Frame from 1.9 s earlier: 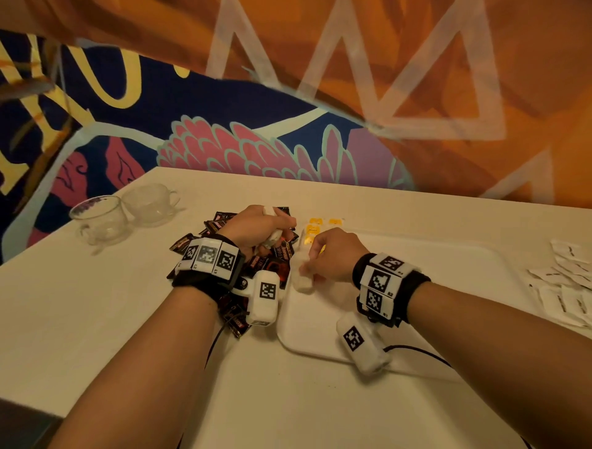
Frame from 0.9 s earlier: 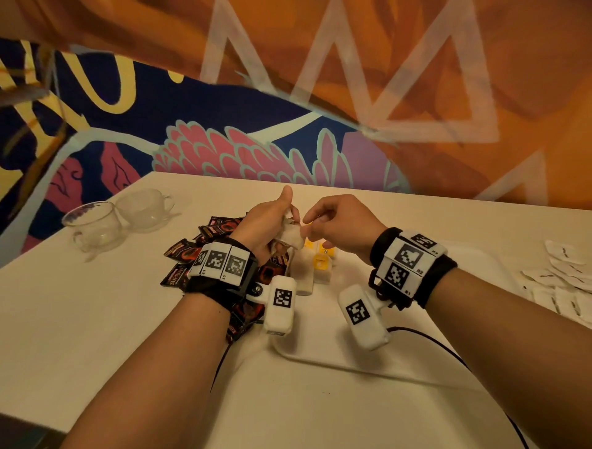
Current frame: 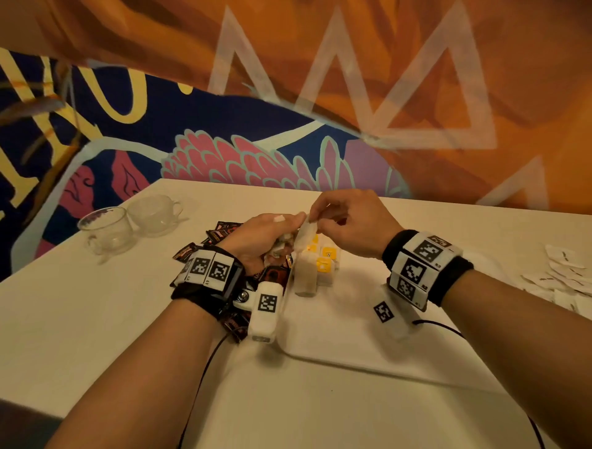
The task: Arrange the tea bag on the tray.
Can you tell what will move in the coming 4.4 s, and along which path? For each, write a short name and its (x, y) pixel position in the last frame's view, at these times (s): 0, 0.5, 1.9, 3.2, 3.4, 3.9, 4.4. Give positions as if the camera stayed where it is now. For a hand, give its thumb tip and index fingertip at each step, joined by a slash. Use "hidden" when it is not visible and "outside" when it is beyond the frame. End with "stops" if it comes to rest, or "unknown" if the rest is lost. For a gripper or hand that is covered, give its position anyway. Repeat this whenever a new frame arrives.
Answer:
white tea bag with yellow tag: (304, 235) (316, 233) (317, 283) (322, 286) stops
white tea bag with yellow tag: hidden hidden hidden (308, 211) (313, 201) (306, 223) (300, 254)
bunch of white tea bags: (280, 243) (277, 221) hidden hidden hidden hidden hidden
left hand: (303, 212)/(302, 232) (300, 218)/(303, 229) (304, 282)/(293, 259) (302, 205)/(305, 212) (292, 183)/(295, 215) (306, 201)/(303, 204) (298, 214)/(289, 226)
right hand: (317, 222)/(309, 220) (321, 231)/(318, 225) (313, 277)/(329, 260) (311, 206)/(315, 198) (315, 197)/(318, 194) (307, 204)/(308, 197) (293, 251)/(304, 256)

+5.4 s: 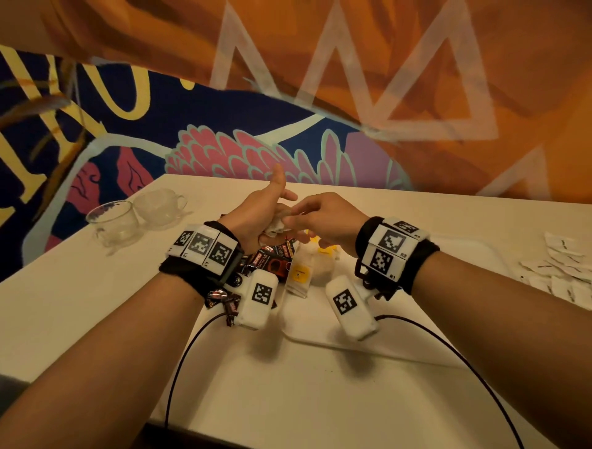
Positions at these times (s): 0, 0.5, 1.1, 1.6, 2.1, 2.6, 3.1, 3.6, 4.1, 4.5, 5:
white tea bag with yellow tag: (277, 225) (312, 197) (312, 207) (313, 220) (319, 284) stops
white tea bag with yellow tag: hidden hidden hidden hidden hidden (276, 237) (284, 241) (318, 200) (305, 242) (311, 289) (302, 295)
left hand: (279, 166)/(299, 198) (302, 202)/(303, 205) (306, 197)/(307, 187) (309, 200)/(310, 203) (291, 206)/(295, 219) (275, 178)/(295, 212) (289, 172)/(316, 214) (308, 196)/(308, 199) (301, 222)/(302, 225) (308, 274)/(310, 278) (294, 278)/(297, 276)
right hand: (282, 218)/(285, 219) (309, 201)/(313, 191) (314, 203)/(319, 193) (314, 219)/(320, 219) (318, 277)/(327, 275) (303, 236)/(321, 232) (284, 240)/(284, 234) (311, 211)/(318, 199) (314, 246)/(320, 247) (322, 271)/(331, 269) (334, 286)/(336, 285)

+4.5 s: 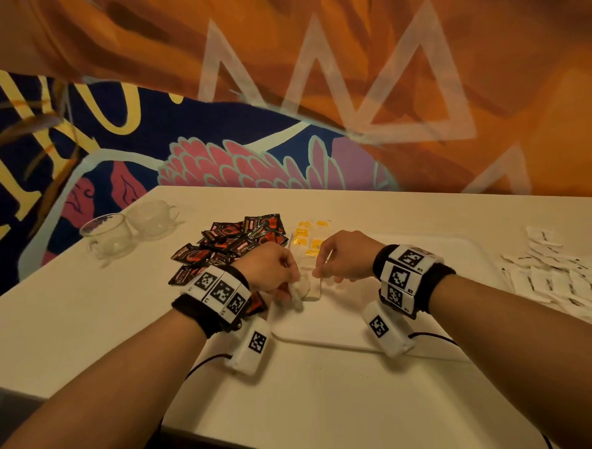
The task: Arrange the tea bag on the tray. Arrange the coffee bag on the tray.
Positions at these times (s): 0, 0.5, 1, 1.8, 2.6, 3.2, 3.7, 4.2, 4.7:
white tea bag with yellow tag: (298, 290) (290, 296) (288, 297) (287, 297) (287, 297) hidden hidden hidden hidden
bunch of black-red coffee sachets: hidden hidden hidden (217, 267) (233, 196) (327, 187) (310, 203) (282, 202) (289, 206)
black-red coffee sachet: hidden hidden hidden hidden hidden (349, 202) (357, 207) (343, 232) (342, 233)
left hand: (296, 276)/(298, 279) (283, 280)/(285, 278) (281, 282)/(280, 276) (229, 276)/(200, 248) (247, 198)/(243, 192) (339, 188)/(348, 184) (314, 195)/(321, 193) (282, 193)/(289, 191) (292, 196)/(298, 196)
right hand: (309, 272)/(318, 270) (321, 286)/(323, 285) (312, 287)/(311, 282) (309, 266)/(313, 266) (308, 227)/(310, 224) (347, 196)/(353, 186) (359, 211)/(363, 207) (345, 228)/(357, 231) (346, 223)/(359, 229)

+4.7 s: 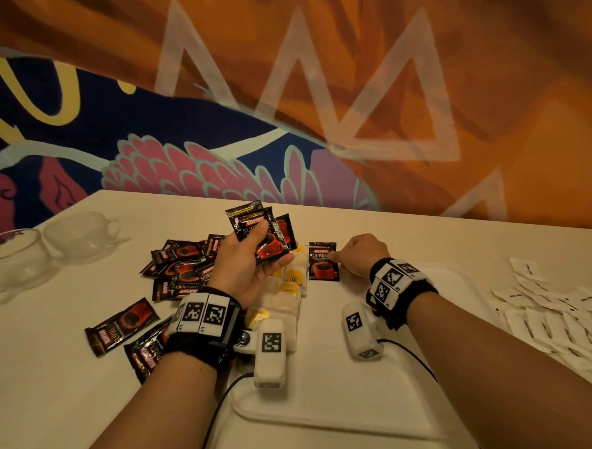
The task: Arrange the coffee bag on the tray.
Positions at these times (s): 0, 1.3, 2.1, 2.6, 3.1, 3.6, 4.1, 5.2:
bunch of black-red coffee sachets: (262, 231) (267, 231) (269, 232) (274, 250) hidden hidden hidden hidden
black-red coffee sachet: hidden (356, 262) (352, 263) (351, 277) stops
black-red coffee sachet: hidden hidden hidden (291, 235) (329, 230) (330, 257) (322, 274) (321, 280)
black-red coffee sachet: hidden hidden hidden hidden (295, 238) (264, 239) (273, 243) (349, 279)
left hand: (267, 220)/(273, 219) (265, 220)/(276, 221) (267, 221)/(277, 222) (292, 229)/(295, 230) (275, 236)/(274, 233) (264, 228)/(258, 220) (273, 233)/(261, 228) (283, 235)/(275, 234)
right hand: (327, 250)/(342, 256) (350, 260)/(364, 264) (346, 260)/(365, 261) (289, 238)/(299, 225) (328, 236)/(327, 233) (330, 260)/(340, 262) (317, 271)/(343, 258) (348, 272)/(365, 272)

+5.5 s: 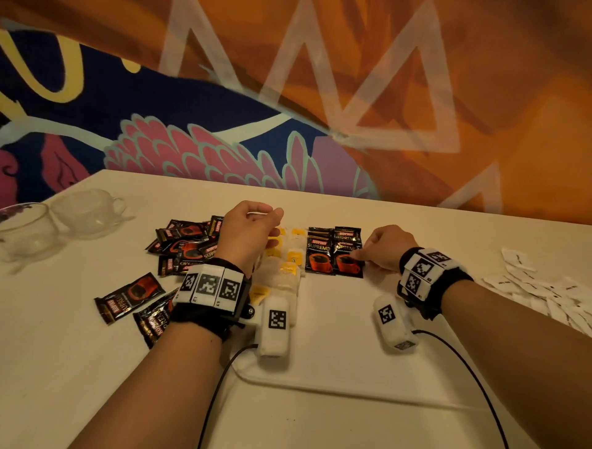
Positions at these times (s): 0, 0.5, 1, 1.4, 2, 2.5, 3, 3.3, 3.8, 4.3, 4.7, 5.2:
black-red coffee sachet: (348, 258) (355, 267) stops
bunch of black-red coffee sachets: hidden (221, 263) (211, 251) (217, 229) (261, 209) (286, 241) (255, 228) (253, 231) (258, 235) (268, 249) (263, 245) hidden
black-red coffee sachet: hidden hidden hidden hidden (317, 205) (315, 225) (343, 229) (328, 265) (321, 270) stops
black-red coffee sachet: hidden hidden hidden hidden hidden hidden hidden hidden hidden (285, 221) (304, 240) (348, 260)
left hand: (280, 210)/(273, 211) (227, 278)/(210, 238) (209, 263)/(194, 251) (215, 240)/(220, 226) (263, 204)/(272, 192) (307, 220)/(309, 215) (255, 215)/(262, 202) (254, 220)/(260, 204) (260, 226)/(266, 208) (288, 230)/(293, 235) (286, 224)/(284, 233) (259, 215)/(274, 229)
right hand: (346, 253)/(363, 253) (302, 238)/(318, 239) (309, 241)/(323, 241) (294, 229)/(306, 223) (331, 198)/(327, 201) (314, 206)/(326, 199) (346, 228)/(355, 228) (330, 257)/(339, 256) (320, 262)/(338, 261) (288, 231)/(296, 226) (293, 229)/(299, 231) (352, 259)/(360, 255)

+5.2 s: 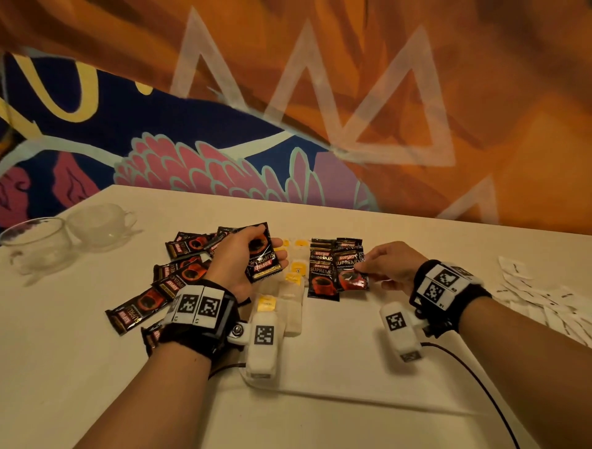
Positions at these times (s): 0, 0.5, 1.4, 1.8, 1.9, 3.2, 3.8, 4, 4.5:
black-red coffee sachet: (351, 269) (354, 281) (356, 292) (356, 292) (356, 292) (356, 292) (356, 292) (356, 292) hidden
black-red coffee sachet: (261, 252) (262, 252) (306, 258) (319, 276) (319, 287) (325, 295) (325, 295) (325, 295) hidden
bunch of black-red coffee sachets: hidden hidden hidden hidden hidden (190, 263) (179, 250) (167, 211) (305, 186)
black-red coffee sachet: hidden hidden hidden hidden hidden hidden (157, 301) (161, 270) (327, 246)
left hand: (266, 227)/(280, 240) (266, 240)/(278, 240) (302, 250)/(302, 250) (275, 225)/(275, 229) (269, 225)/(270, 226) (206, 287)/(178, 274) (185, 272)/(175, 268) (179, 235)/(177, 228) (322, 201)/(322, 195)
right hand: (354, 269)/(362, 265) (353, 280)/(371, 273) (298, 242)/(301, 224) (322, 269)/(334, 267) (321, 279)/(336, 277) (307, 269)/(320, 263) (318, 263)/(329, 259) (323, 254)/(333, 252) (314, 256)/(314, 242)

